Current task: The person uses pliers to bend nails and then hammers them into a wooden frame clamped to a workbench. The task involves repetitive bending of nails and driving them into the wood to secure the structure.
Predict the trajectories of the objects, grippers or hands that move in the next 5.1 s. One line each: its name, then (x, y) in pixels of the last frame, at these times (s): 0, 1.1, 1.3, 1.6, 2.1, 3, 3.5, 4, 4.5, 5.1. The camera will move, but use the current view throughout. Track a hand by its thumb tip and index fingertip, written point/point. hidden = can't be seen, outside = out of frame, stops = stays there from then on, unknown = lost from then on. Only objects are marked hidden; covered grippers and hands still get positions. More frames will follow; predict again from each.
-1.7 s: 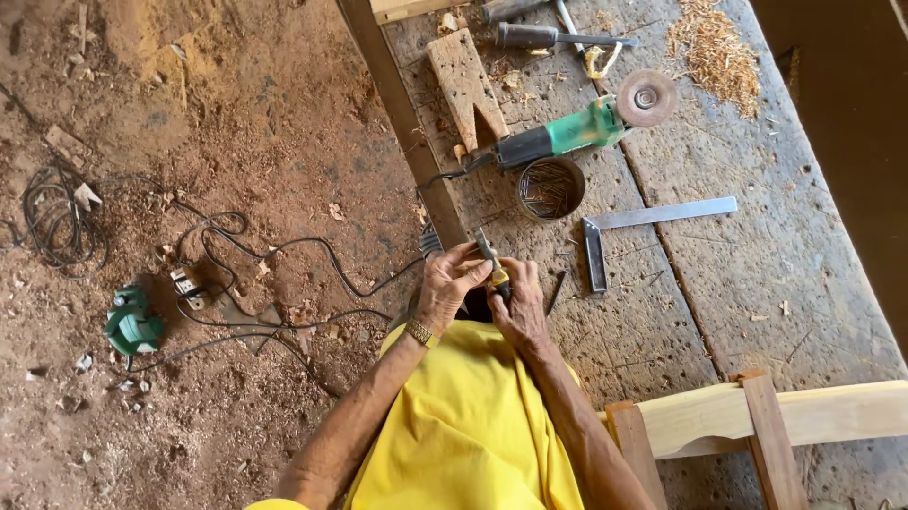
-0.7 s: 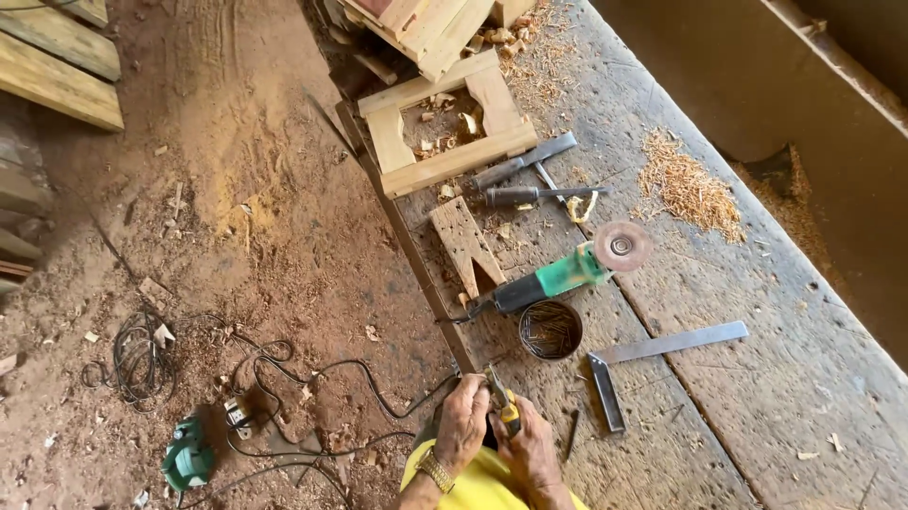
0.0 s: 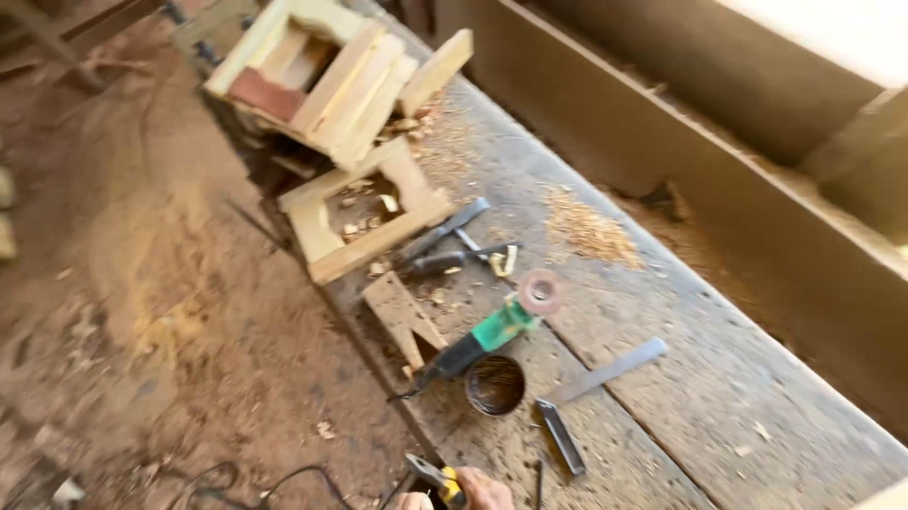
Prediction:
yellow and black pliers: (440, 482) (445, 445) (449, 439) (449, 446) (444, 440) (435, 469) (439, 461) (441, 459) (445, 447) (453, 440)
small metal nails: hidden hidden hidden (511, 344) (403, 443) (401, 462) (400, 464) (409, 450) (418, 438) (426, 425)
left hand: (438, 466)/(438, 462) (505, 337)/(512, 326) (510, 333)/(510, 328) (512, 337)/(508, 333) (399, 441)/(394, 436) (414, 454)/(401, 453) (414, 459)/(394, 447) (415, 453)/(413, 447) (422, 443)/(421, 436) (423, 428)/(425, 427)
right hand: (452, 488)/(454, 469) (463, 445)/(459, 436) (466, 442)/(463, 438) (470, 449)/(462, 439) (447, 475)/(454, 450) (424, 506)/(431, 502) (436, 488)/(444, 482) (443, 483)/(450, 477) (449, 455)/(454, 434) (445, 462)/(455, 435)

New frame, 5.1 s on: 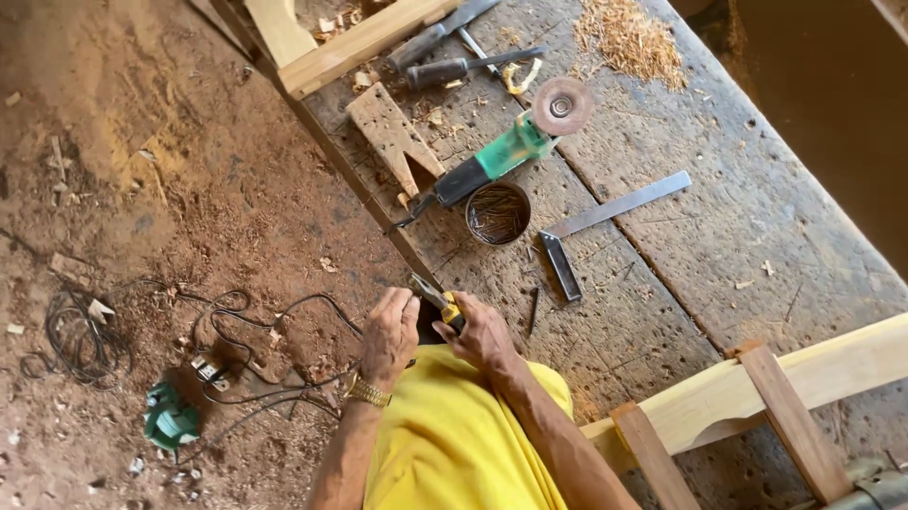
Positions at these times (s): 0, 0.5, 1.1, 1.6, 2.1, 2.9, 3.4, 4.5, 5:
yellow and black pliers: (444, 305) (447, 287) (433, 291) (403, 318) (431, 344) (439, 334) (416, 324) (422, 330) (421, 335)
small metal nails: (416, 292) (409, 269) (461, 260) (505, 251) (482, 253) (439, 255) (387, 300) (383, 316) (390, 324)
left hand: (413, 294)/(415, 295) (415, 280)/(421, 279) (430, 315)/(427, 312) (513, 259)/(510, 250) (487, 223)/(488, 215) (437, 258)/(438, 253) (378, 304)/(382, 303) (370, 313)/(390, 319) (390, 322)/(393, 321)
right hand: (438, 325)/(446, 300) (451, 306)/(458, 276) (449, 302)/(452, 298) (436, 336)/(447, 335) (448, 347)/(449, 351) (447, 361)/(448, 333) (422, 343)/(426, 344) (432, 361)/(442, 357) (433, 363)/(445, 357)

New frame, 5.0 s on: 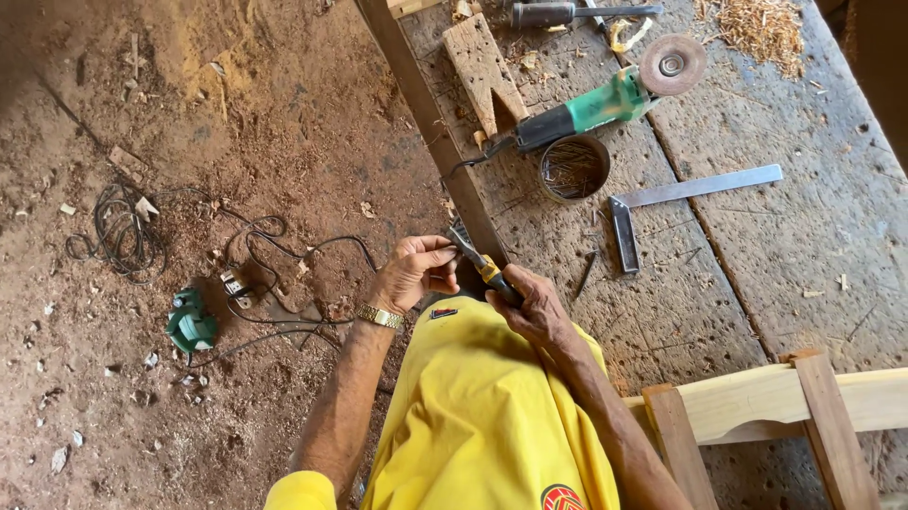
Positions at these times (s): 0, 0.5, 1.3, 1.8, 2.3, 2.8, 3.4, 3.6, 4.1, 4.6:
yellow and black pliers: (485, 266) (503, 262) (501, 249) (515, 239) (509, 249) (445, 258) (478, 271) stops
small metal nails: (453, 249) (469, 237) (478, 231) hidden hidden hidden hidden hidden hidden hidden
left hand: (454, 247)/(456, 248) (471, 240)/(476, 240) (480, 230)/(483, 235) (480, 226)/(479, 230) (483, 225)/(481, 234) (559, 263)/(554, 256) (552, 173)/(567, 160) (554, 173)/(563, 166) (558, 167)/(574, 156) (551, 172)/(568, 165)
right hand: (491, 296)/(504, 293) (501, 281)/(514, 252) (511, 269)/(520, 249) (517, 250)/(531, 231) (513, 256)/(521, 244) (486, 280)/(495, 272) (501, 274)/(494, 268) (505, 274)/(501, 276) stops

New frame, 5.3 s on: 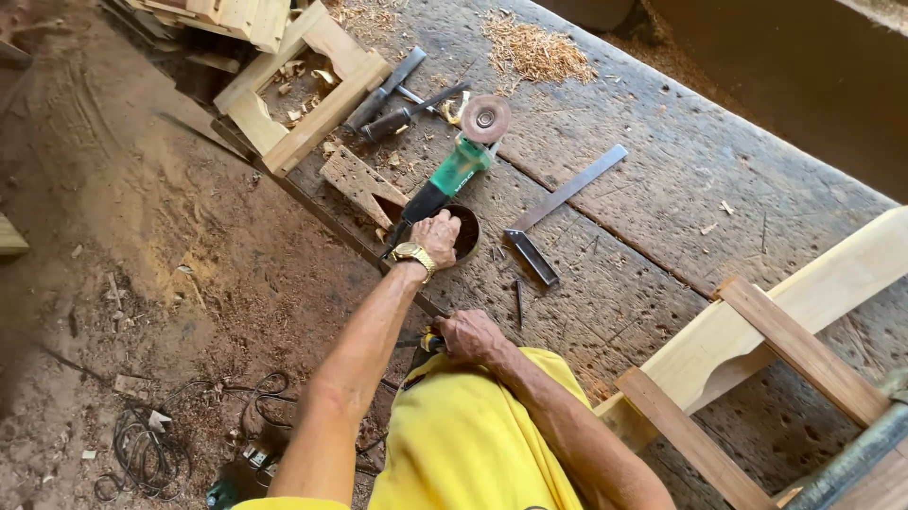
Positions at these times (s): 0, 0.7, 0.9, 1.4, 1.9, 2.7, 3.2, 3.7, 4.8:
small metal nails: hidden (437, 229) (425, 237) (409, 240) (413, 239) (420, 237) (391, 331) (389, 340) (397, 348)
left hand: (448, 247)/(448, 235) (439, 228)/(441, 225) (427, 235)/(426, 229) (415, 246)/(410, 227) (446, 251)/(452, 244) (420, 237)/(419, 234) (387, 334)/(383, 332) (386, 342)/(390, 342) (393, 352)/(398, 348)
right hand: (444, 333)/(450, 339) (448, 340)/(442, 332) (448, 354)/(444, 331) (444, 360)/(443, 334) (447, 360)/(443, 333) (447, 354)/(449, 330) (425, 358)/(425, 349) (413, 368)/(419, 365) (436, 366)/(439, 354)

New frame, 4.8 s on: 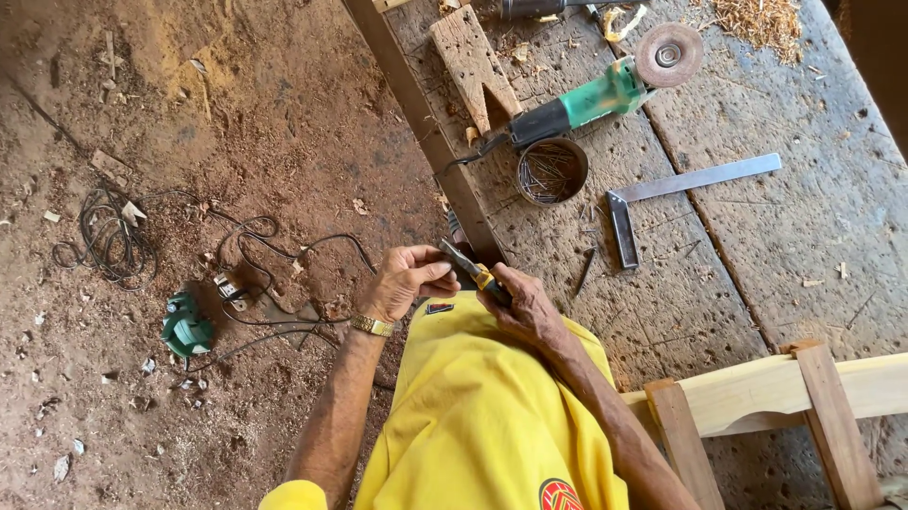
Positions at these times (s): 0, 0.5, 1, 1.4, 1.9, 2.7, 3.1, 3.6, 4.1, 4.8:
yellow and black pliers: (481, 276) (481, 277) (492, 262) (489, 259) (504, 239) (530, 254) (517, 214) (557, 250) stops
small metal nails: (448, 261) (447, 260) (464, 246) (470, 241) hidden hidden (382, 292) (475, 268) (553, 427) (534, 499)
left hand: (444, 264)/(448, 261) (447, 264)/(448, 261) (469, 249)/(471, 243) (476, 246)/(478, 243) (482, 213)/(481, 218) (445, 268)/(444, 269) (381, 286)/(380, 286) (465, 276)/(476, 266) (534, 434)/(544, 420) (538, 503)/(543, 487)
right hand: (483, 299)/(490, 287) (484, 299)/(492, 287) (506, 283)/(505, 250) (500, 288)/(501, 259) (510, 265)/(520, 227) (532, 242)/(551, 229) (524, 228)/(545, 200) (446, 412)/(454, 417) outside outside

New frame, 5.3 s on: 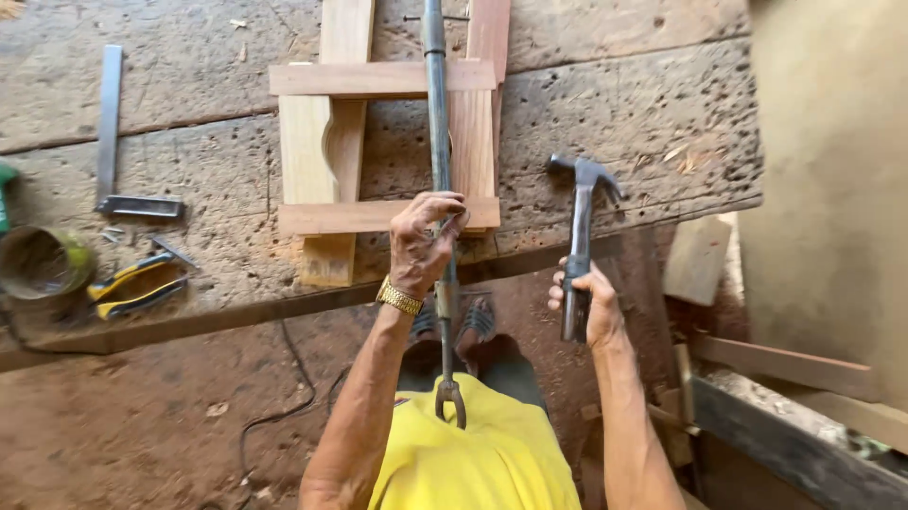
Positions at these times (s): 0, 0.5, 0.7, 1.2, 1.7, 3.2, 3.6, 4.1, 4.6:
claw hammer: (580, 234) (601, 225) (611, 237) (628, 249) (630, 239) (539, 238) (555, 239) (528, 224) (536, 230)
small metal nails: (454, 217) (461, 217) (463, 212) (470, 199) (476, 199) hidden hidden hidden hidden
left hand: (467, 208)/(464, 205) (468, 210)/(466, 208) (468, 208)/(468, 198) (474, 201)/(474, 189) (478, 203)/(482, 192) (475, 210)/(474, 181) (469, 231)/(426, 184) (458, 238)/(431, 188) (459, 246)/(429, 192)
right hand: (576, 276)/(565, 252) (602, 252)/(581, 249) (617, 261)/(600, 260) (637, 275)/(615, 254) (630, 265)/(636, 236) (560, 275)/(548, 241) (580, 279)/(567, 244) (558, 273)/(546, 236) (567, 266)/(547, 234)

